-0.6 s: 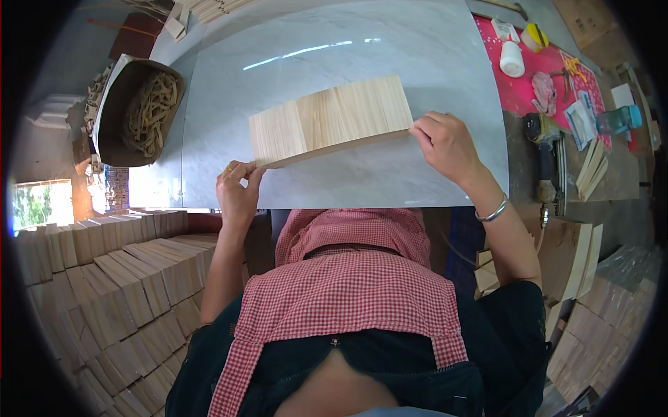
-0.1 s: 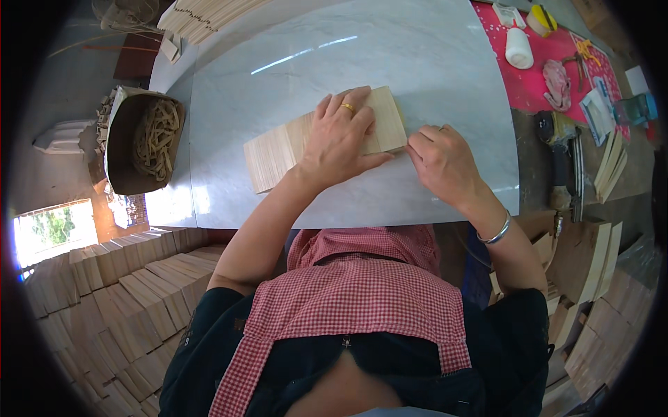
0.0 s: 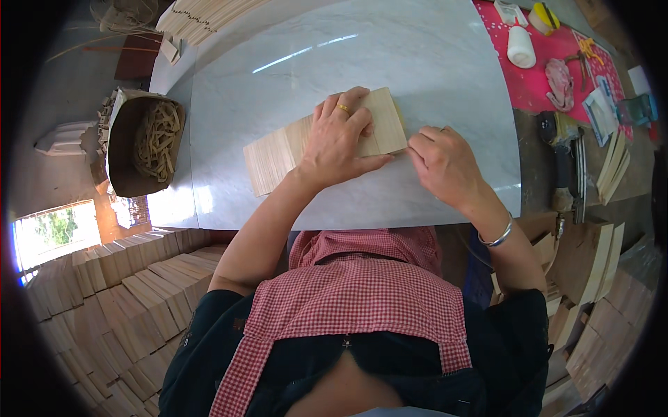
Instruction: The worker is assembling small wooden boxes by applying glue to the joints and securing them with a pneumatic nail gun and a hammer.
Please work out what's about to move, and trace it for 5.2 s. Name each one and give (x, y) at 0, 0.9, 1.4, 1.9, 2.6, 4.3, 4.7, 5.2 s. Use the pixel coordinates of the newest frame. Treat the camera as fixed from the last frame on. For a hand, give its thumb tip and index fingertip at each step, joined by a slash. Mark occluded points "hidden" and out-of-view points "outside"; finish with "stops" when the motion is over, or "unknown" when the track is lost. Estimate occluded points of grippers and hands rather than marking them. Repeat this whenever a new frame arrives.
light wooden box assembly: (325, 140) (324, 140) (326, 142) (332, 136) (338, 135) (339, 137) (327, 141) (335, 123)
yellow pneumatic nail gun: (564, 154) (564, 154) (562, 145) (581, 150) (456, 168) (423, 81) (428, 91) (407, 142)
left hand: (382, 159)/(363, 137) (384, 153)/(365, 136) (389, 144)/(368, 127) (399, 138)/(383, 114) (404, 139)/(389, 108) (404, 139)/(385, 104) (306, 171)/(294, 136) (315, 155)/(302, 128)
right hand: (418, 149)/(420, 151) (392, 101)/(393, 101) (557, 159)/(573, 148) (570, 156)/(578, 155) (459, 178)/(475, 178) (432, 94)/(453, 99) (439, 103)/(462, 108) (424, 157)/(440, 152)

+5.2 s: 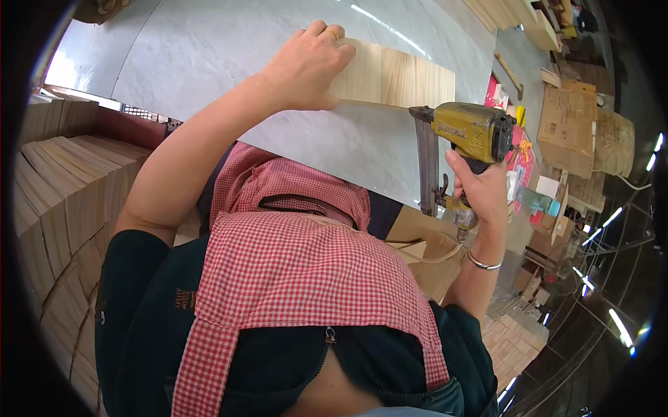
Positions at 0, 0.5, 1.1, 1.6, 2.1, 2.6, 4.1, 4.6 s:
light wooden box assembly: (376, 75) (376, 76) (375, 69) (376, 69) (357, 57) (349, 69) (381, 80) (383, 81)
yellow pneumatic nail gun: (464, 144) (461, 140) (410, 129) (406, 132) (398, 92) (406, 56) (463, 72) (483, 83)
left hand: (326, 84)/(340, 54) (325, 87)/(337, 58) (318, 97)/(324, 59) (321, 99)/(334, 48) (323, 98)/(336, 25) (331, 86)/(294, 24) (376, 103)/(381, 70) (371, 100)/(383, 66)
right hand: (450, 154)/(454, 156) (445, 150)/(451, 151) (392, 148)/(401, 137) (383, 146)/(393, 142) (378, 115)/(390, 108) (391, 78)/(402, 73) (451, 85)/(457, 85) (469, 95)/(475, 101)

